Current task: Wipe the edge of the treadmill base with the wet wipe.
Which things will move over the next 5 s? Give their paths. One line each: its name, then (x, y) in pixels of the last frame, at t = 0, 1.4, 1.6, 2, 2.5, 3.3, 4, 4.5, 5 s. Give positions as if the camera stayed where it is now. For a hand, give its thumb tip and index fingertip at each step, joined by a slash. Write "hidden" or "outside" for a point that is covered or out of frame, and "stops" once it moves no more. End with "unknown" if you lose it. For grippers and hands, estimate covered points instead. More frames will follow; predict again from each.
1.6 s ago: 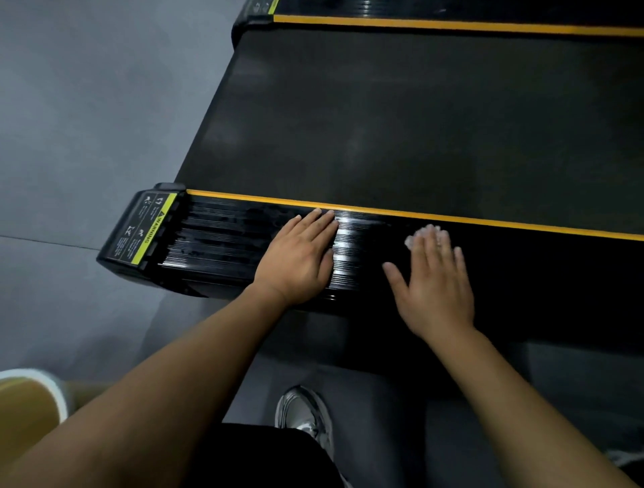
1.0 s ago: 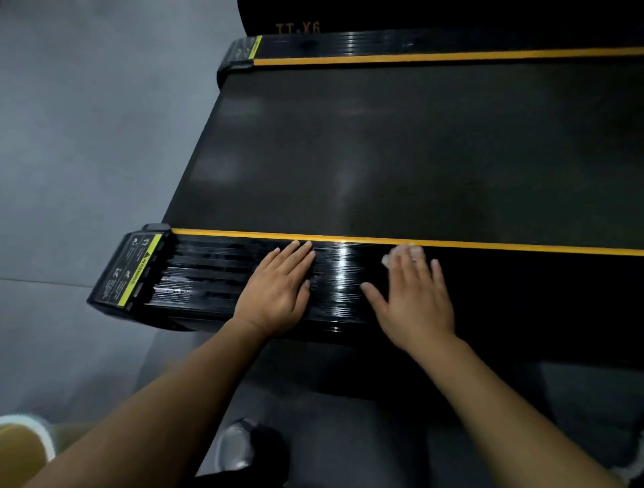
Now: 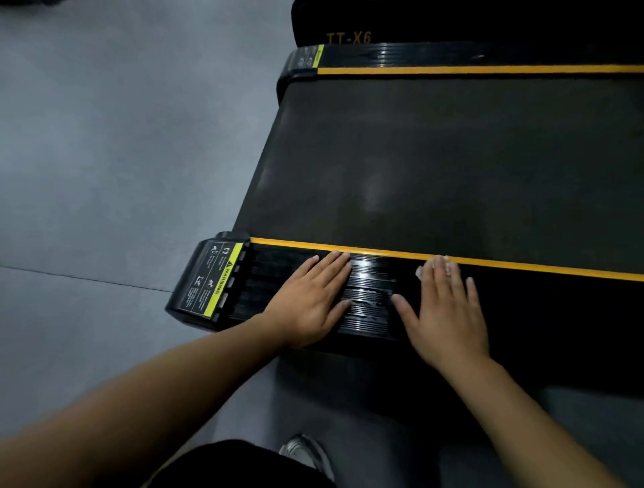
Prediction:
crumpled white wet wipe: (433, 270) (418, 303) (358, 301) (393, 317) (392, 326) (300, 296) (351, 283) (350, 273) (371, 264)
left hand: (350, 299)/(347, 261) (342, 295)/(344, 266) (340, 297)/(344, 269) (339, 300)/(343, 270) (293, 292)/(298, 257) (266, 287)/(275, 259) (263, 283)/(273, 253) (254, 285)/(268, 242) (256, 285)/(268, 242)
right hand: (400, 294)/(432, 259) (389, 341)/(426, 301) (329, 345)/(361, 299) (364, 359)/(398, 314) (352, 375)/(382, 323) (291, 348)/(319, 294) (312, 312)/(359, 277) (324, 303)/(349, 261) (357, 289)/(370, 261)

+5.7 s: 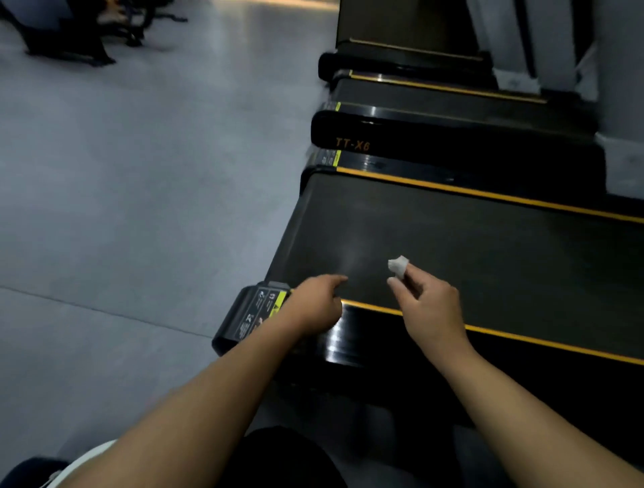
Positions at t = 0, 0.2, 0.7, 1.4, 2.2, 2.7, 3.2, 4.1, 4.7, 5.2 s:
crumpled white wet wipe: (399, 267) (409, 228) outside outside outside outside outside outside outside (363, 128)
left hand: (335, 295)/(344, 273) (356, 267)/(361, 246) outside outside outside outside outside outside outside (389, 123)/(385, 129)
right hand: (394, 276)/(393, 260) (399, 230)/(401, 218) outside outside outside outside outside outside outside (366, 129)/(366, 129)

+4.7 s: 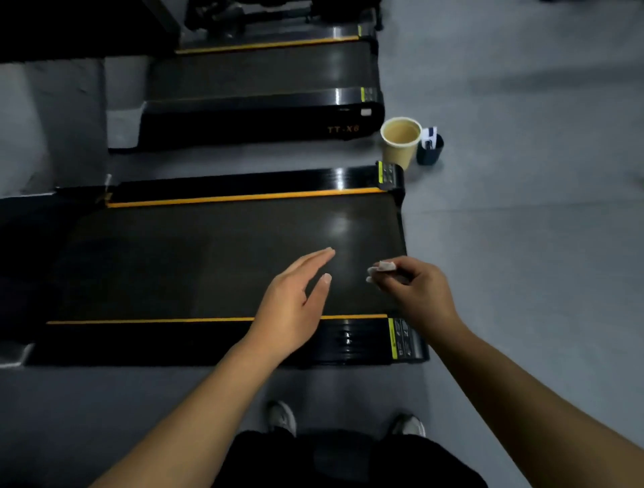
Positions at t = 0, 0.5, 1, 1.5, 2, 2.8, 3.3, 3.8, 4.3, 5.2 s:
crumpled white wet wipe: (380, 269) (372, 323) (366, 333) (364, 331) (362, 332) (370, 334) (375, 342) (383, 348) (376, 357) (356, 347)
left hand: (325, 276)/(331, 251) (343, 336)/(347, 322) (344, 346)/(346, 331) (345, 346)/(347, 331) (344, 346)/(346, 331) (345, 346)/(348, 330) (345, 346)/(348, 330) (345, 346)/(348, 330) (344, 346)/(347, 330) (329, 344)/(328, 327)
right hand: (372, 276)/(374, 270) (368, 327)/(368, 324) (366, 336)/(365, 333) (364, 337)/(363, 329) (354, 344)/(368, 322) (360, 347)/(374, 326) (361, 356)/(377, 336) (371, 360)/(386, 343) (360, 373)/(376, 353) (346, 363)/(359, 342)

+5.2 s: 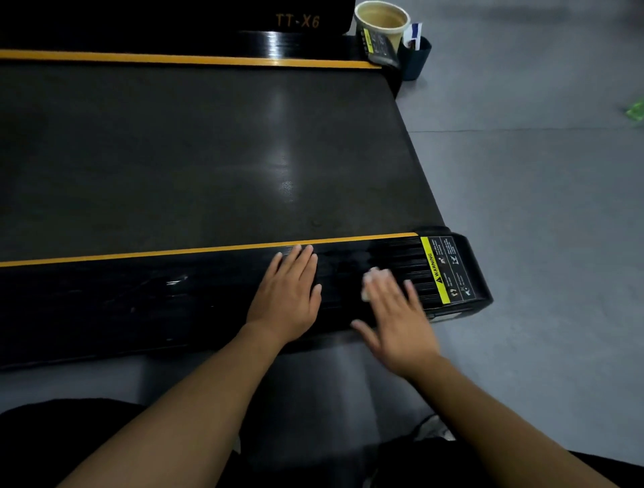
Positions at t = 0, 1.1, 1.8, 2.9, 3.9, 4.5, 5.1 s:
crumpled white wet wipe: (371, 284) (334, 249) (337, 273) (329, 309) (280, 278) (243, 269) (225, 281)
left hand: (318, 284)/(310, 254) (300, 280)/(300, 257) (264, 293)/(265, 265) (263, 291)/(266, 264) (221, 289)/(225, 263) (217, 290)/(222, 263) (206, 292)/(212, 265)
right hand: (356, 317)/(373, 277) (318, 269)/(335, 235) (316, 298)/(340, 261) (305, 342)/(329, 300) (265, 310)/(290, 266) (231, 294)/(258, 248) (216, 303)/(238, 264)

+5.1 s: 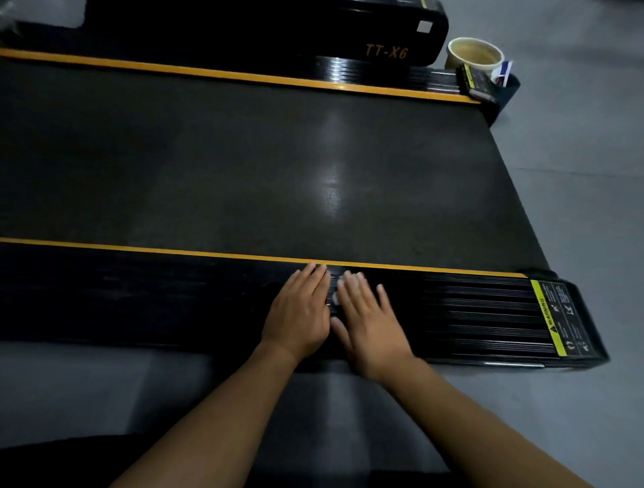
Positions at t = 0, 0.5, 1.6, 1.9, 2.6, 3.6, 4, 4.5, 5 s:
crumpled white wet wipe: (340, 295) (367, 310) (344, 314) (347, 296) (322, 272) (309, 287) (290, 293) (282, 289) (302, 283)
left hand: (321, 302)/(322, 276) (317, 299)/(323, 274) (282, 300)/(282, 274) (283, 300)/(284, 272) (276, 299)/(281, 273) (247, 299)/(256, 273) stops
right hand: (336, 315)/(348, 280) (347, 336)/(372, 298) (313, 345)/(342, 307) (323, 320)/(354, 288) (297, 297)/(322, 258) (273, 311)/(308, 281) (257, 316)/(294, 287) (252, 331)/(282, 293) (272, 317)/(304, 289)

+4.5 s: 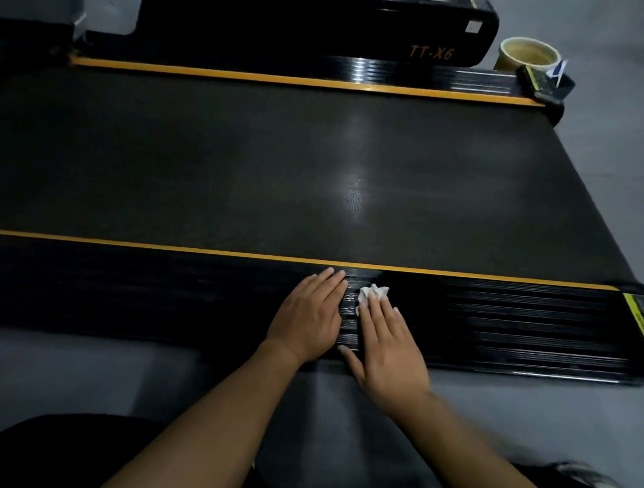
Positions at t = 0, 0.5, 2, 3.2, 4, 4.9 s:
crumpled white wet wipe: (372, 297) (392, 292) (355, 300) (406, 340) (410, 320) (359, 310)
left hand: (333, 307)/(341, 283) (335, 307)/(340, 282) (329, 306)/(332, 279) (329, 305)/(332, 280) (331, 306)/(333, 281) (283, 295)/(287, 274)
right hand: (347, 338)/(370, 301) (366, 325)/(391, 297) (332, 353)/(355, 308) (381, 395)/(405, 350) (380, 362)/(408, 325) (331, 359)/(357, 315)

